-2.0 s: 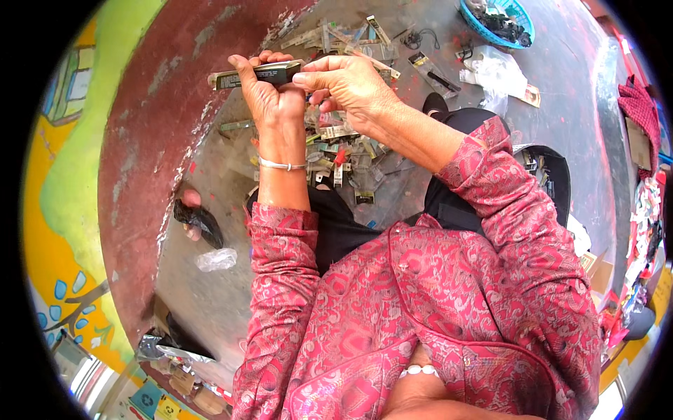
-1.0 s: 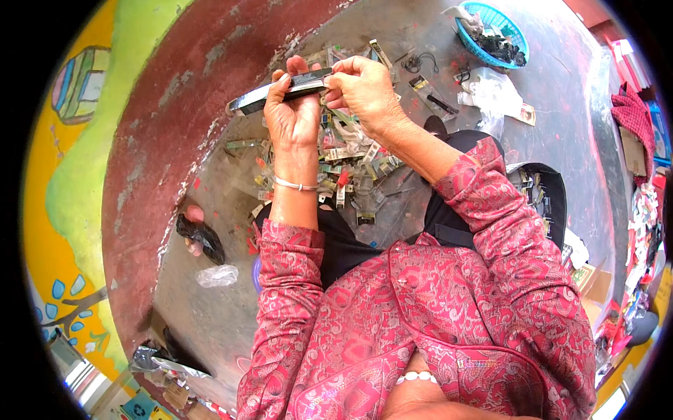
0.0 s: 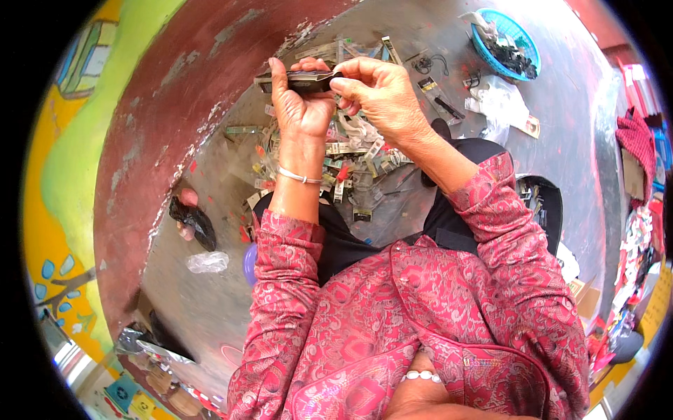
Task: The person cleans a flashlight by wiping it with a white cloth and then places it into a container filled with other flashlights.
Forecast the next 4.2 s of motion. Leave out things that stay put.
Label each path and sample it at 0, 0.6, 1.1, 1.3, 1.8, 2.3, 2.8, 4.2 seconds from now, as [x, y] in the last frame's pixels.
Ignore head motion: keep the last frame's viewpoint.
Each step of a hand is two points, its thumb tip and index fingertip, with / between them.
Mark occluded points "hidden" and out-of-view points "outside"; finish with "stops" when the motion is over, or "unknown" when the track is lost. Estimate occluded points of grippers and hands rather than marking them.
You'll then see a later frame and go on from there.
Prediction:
slim black and gold cardboard box: [299, 82] [300, 75] [316, 78] [310, 74] [289, 79] [295, 82] [308, 72] [305, 70]
left hand: [266, 62]/[291, 69] [276, 53]/[307, 61] [308, 56]/[320, 57] [301, 58]/[317, 57] [274, 56]/[297, 66] [283, 60]/[299, 68] [315, 59]/[324, 61] [299, 61]/[304, 50]
right hand: [335, 82]/[332, 79] [339, 73]/[342, 75] [346, 75]/[333, 70] [340, 75]/[339, 68] [327, 96]/[332, 81] [324, 102]/[326, 82] [351, 79]/[347, 67] [363, 69]/[355, 72]

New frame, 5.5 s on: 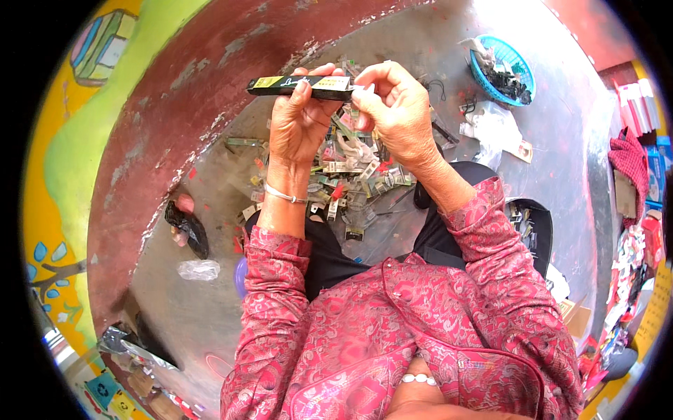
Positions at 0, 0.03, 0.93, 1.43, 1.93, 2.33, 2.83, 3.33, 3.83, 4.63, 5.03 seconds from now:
slim black and gold cardboard box: [302, 87] [301, 87] [301, 88] [303, 89] [306, 89] [304, 90] [299, 93] [300, 94] [314, 81] [292, 82] [268, 82]
left hand: [300, 84]/[306, 70] [302, 84]/[307, 69] [287, 87]/[298, 73] [300, 88]/[304, 71] [301, 86]/[310, 72] [304, 85]/[310, 74] [308, 91]/[309, 74] [302, 89]/[311, 78] [317, 69]/[337, 71] [298, 72]/[326, 72] [280, 78]/[293, 62]
right hand: [354, 95]/[358, 89] [356, 94]/[360, 88] [351, 84]/[344, 84] [352, 85]/[355, 85] [356, 79]/[357, 79] [355, 73]/[338, 65] [361, 70]/[335, 57] [354, 72]/[335, 63] [362, 67]/[342, 65] [332, 87]/[322, 73] [346, 69]/[337, 84]

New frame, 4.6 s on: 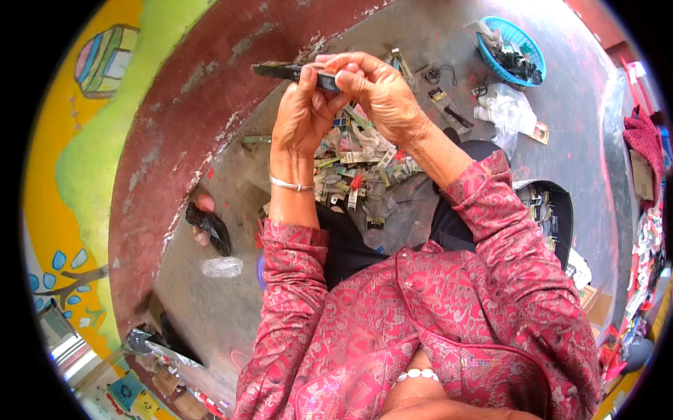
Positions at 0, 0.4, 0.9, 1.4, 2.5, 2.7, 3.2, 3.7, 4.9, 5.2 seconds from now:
slim black and gold cardboard box: [300, 75] [276, 76] [306, 71] [299, 65] [304, 82] [297, 82] [295, 86] [371, 75] [368, 75] [380, 89]
left hand: [305, 64]/[333, 63] [288, 71]/[299, 55] [295, 67]/[317, 51] [285, 50]/[312, 51] [295, 62]/[315, 91] [291, 64]/[313, 88] [300, 71]/[319, 92] [388, 101]/[375, 82] [345, 81]/[356, 78] [365, 87]/[385, 96]
right hand: [339, 76]/[328, 63] [351, 58]/[345, 74] [346, 69]/[335, 69] [334, 105]/[330, 78] [322, 125]/[308, 104] [320, 130]/[311, 102] [323, 141]/[315, 93] [355, 71]/[359, 63] [385, 55]/[373, 44] [398, 53]/[391, 43]

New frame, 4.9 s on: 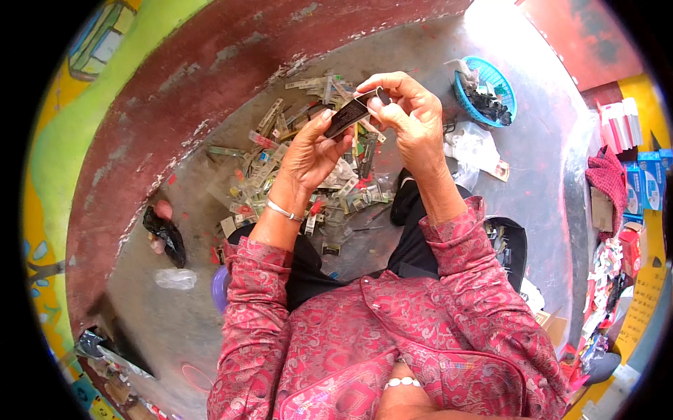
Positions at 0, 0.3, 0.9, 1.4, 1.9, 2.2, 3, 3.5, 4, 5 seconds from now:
slim black and gold cardboard box: [351, 113] [360, 129] [364, 123] [358, 122] [352, 125] [347, 124] [341, 119] [336, 124] stops
left hand: [325, 113]/[336, 111] [345, 124]/[362, 134] [373, 151]/[379, 140] [369, 135]/[364, 113] [367, 134]/[352, 110] [364, 138]/[352, 123] [356, 131]/[348, 122] [357, 129]/[340, 110] [356, 132]/[340, 119] [357, 130]/[334, 124]
right hand: [375, 100]/[365, 87] [386, 97]/[381, 86] [395, 79]/[381, 78] [371, 89]/[368, 84] [360, 101]/[360, 86] [357, 115]/[354, 82] [354, 118]/[356, 99] [350, 125]/[340, 109] [353, 124]/[342, 110] [359, 121]/[340, 98]

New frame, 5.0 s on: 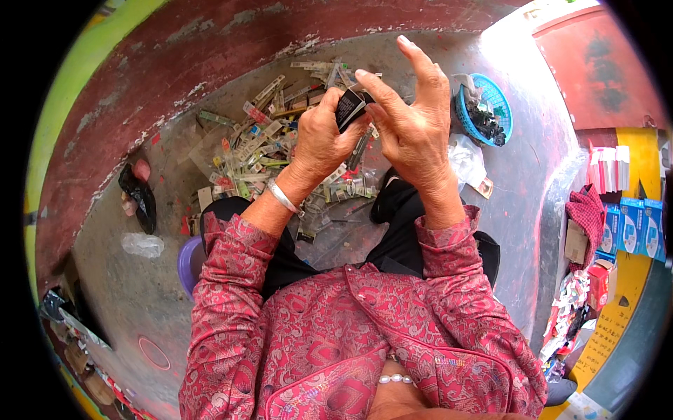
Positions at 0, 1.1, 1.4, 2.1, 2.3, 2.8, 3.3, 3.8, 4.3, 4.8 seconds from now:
left hand: [371, 116]/[348, 106] [376, 123]/[367, 95] [361, 107]/[369, 86] [355, 110]/[360, 92] [356, 110]/[359, 88] [359, 113]/[359, 93] [346, 110]/[347, 90] [347, 112]/[350, 92] [356, 115]/[348, 93] [357, 116]/[347, 95]
right hand: [380, 107]/[369, 79] [382, 107]/[379, 91] [390, 95]/[390, 78] [385, 96]/[390, 74] [385, 96]/[389, 74] [402, 92]/[395, 74] [389, 102]/[394, 85] [383, 106]/[393, 90] [385, 106]/[387, 89] [385, 106]/[381, 95]

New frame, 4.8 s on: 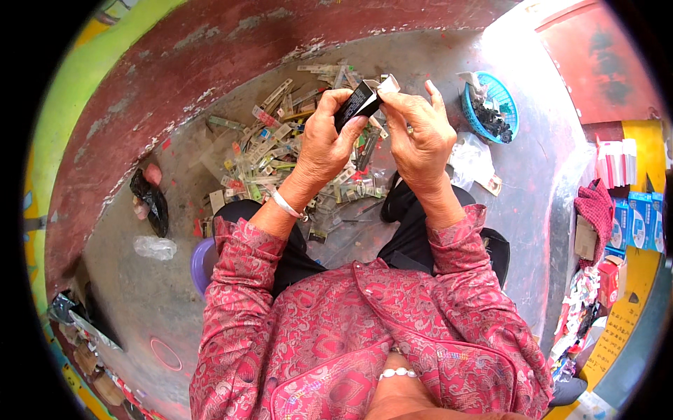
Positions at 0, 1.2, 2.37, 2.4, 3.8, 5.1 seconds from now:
slim black and gold cardboard box: [357, 105] [357, 116] [354, 118] [353, 118] [357, 118] [349, 116]
left hand: [364, 117]/[353, 97] [364, 127]/[361, 113] [355, 127]/[349, 109] [355, 127]/[350, 109] [358, 129]/[350, 110] [360, 125]/[348, 113]
right hand: [389, 107]/[385, 96] [376, 114]/[370, 104] [372, 109]/[374, 93] [372, 110]/[373, 93] [382, 111]/[378, 96] [373, 105]/[370, 88]

